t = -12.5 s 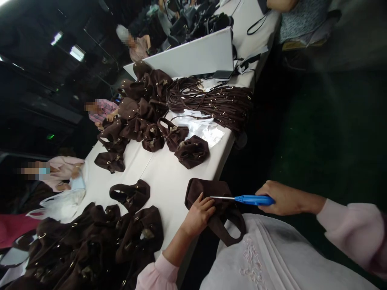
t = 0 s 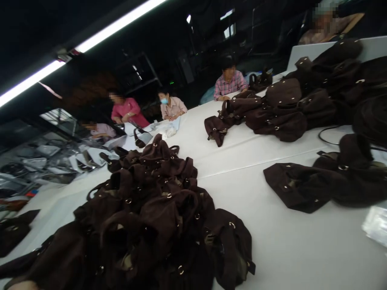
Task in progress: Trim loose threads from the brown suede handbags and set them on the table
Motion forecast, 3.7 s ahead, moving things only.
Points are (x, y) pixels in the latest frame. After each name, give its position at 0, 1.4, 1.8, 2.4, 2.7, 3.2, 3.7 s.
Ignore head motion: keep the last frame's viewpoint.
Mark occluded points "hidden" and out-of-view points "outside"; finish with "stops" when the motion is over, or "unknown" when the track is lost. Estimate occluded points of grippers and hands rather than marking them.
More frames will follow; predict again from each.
brown suede handbag: (355, 173) (355, 173) (365, 201) outside outside outside outside

